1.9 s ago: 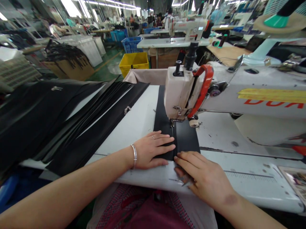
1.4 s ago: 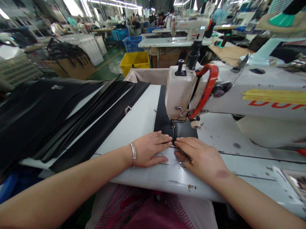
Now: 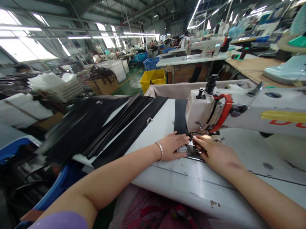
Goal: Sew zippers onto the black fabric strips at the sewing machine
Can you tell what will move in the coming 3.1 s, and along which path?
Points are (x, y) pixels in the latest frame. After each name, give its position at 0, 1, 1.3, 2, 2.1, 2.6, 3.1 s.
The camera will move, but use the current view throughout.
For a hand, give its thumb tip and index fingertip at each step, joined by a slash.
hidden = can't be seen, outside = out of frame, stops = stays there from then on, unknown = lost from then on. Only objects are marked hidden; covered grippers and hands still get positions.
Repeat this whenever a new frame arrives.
black fabric strip with zipper: (131, 132) (213, 181) (218, 191) (209, 198) (213, 202) (217, 200) (218, 200)
plain black fabric strip: hidden (121, 118) (114, 125) (147, 174) (146, 173) (183, 185) (183, 185)
metal thread snips: (197, 150) (203, 190) (216, 221) (199, 166) (201, 163) (205, 164) (204, 165)
left hand: (185, 156)/(189, 143) (129, 128)/(127, 127) (117, 128)/(113, 129) (142, 150)/(152, 139) (146, 137)/(154, 130) (180, 167)/(197, 154) (181, 162)/(197, 153)
right hand: (201, 149)/(195, 139) (198, 188)/(202, 165) (209, 207)/(203, 183) (197, 161)/(193, 148) (197, 160)/(192, 147) (203, 158)/(197, 148) (202, 158)/(196, 148)

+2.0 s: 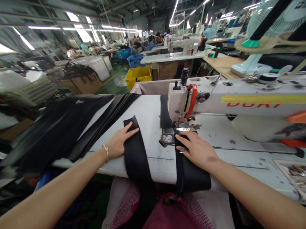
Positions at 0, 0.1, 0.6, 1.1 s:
plain black fabric strip: (138, 165) (136, 165) (170, 168) (170, 168)
left hand: (131, 144)/(140, 133) (134, 132)/(141, 124) (167, 154)/(180, 141) (168, 150)/(180, 140)

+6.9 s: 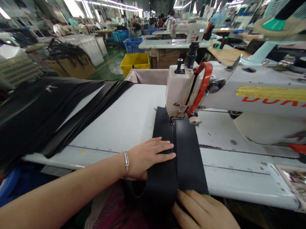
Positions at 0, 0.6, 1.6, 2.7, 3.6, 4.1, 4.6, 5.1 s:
black fabric strip with zipper: (189, 165) (188, 151) (188, 147) (187, 139) (187, 136) (185, 128) (183, 124) (179, 119)
plain black fabric strip: (163, 167) (163, 152) (162, 149) (162, 144) (164, 126) (164, 118) (163, 111) (162, 102)
metal thread snips: hidden (184, 203) (185, 182) (184, 168) (187, 196) (185, 174) (182, 153) (180, 137)
left hand: (154, 178)/(175, 156) (158, 159)/(176, 142) (159, 155)/(174, 139) (160, 159)/(176, 141) (156, 157)/(176, 141) (167, 159)/(176, 141) (166, 156)/(173, 140) (170, 137)/(173, 129)
right hand: (187, 210)/(173, 202) (180, 192)/(174, 180) (182, 166)/(176, 165) (181, 156)/(176, 148) (182, 185)/(175, 171) (183, 164)/(175, 158) (180, 148)/(176, 139) (180, 135)/(176, 127)

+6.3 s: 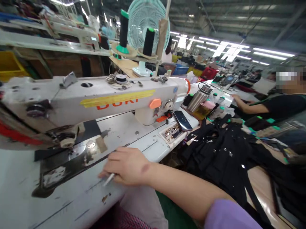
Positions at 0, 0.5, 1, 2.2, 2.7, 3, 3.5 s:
black zipper tape: hidden (192, 140) (173, 146) (109, 206) (106, 208) stops
metal thread snips: (109, 179) (187, 151) hidden (90, 169) stops
right hand: (108, 173)/(111, 169) (192, 151)/(189, 148) (162, 150)/(169, 148) (86, 170)/(75, 164) (85, 170)/(76, 164) (84, 169)/(77, 162) (85, 168)/(77, 162)

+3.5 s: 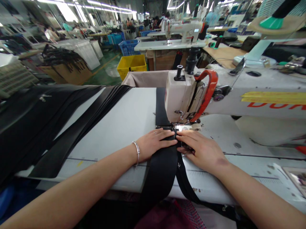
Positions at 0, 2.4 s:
plain black fabric strip: (161, 106) (125, 110)
plain black fabric strip: (161, 175) (159, 168)
black zipper tape: (189, 194) (181, 178)
metal thread snips: (186, 151) (188, 144)
left hand: (163, 148)/(176, 143) (120, 115)/(119, 114)
right hand: (182, 148)/(177, 139) (184, 140)/(185, 141)

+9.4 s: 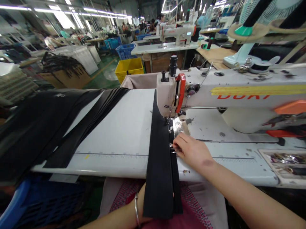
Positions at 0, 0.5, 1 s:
left hand: (168, 186)/(177, 188) (172, 198)/(171, 198) unknown
right hand: (178, 146)/(177, 148) (172, 124)/(178, 125) (176, 125)/(178, 124)

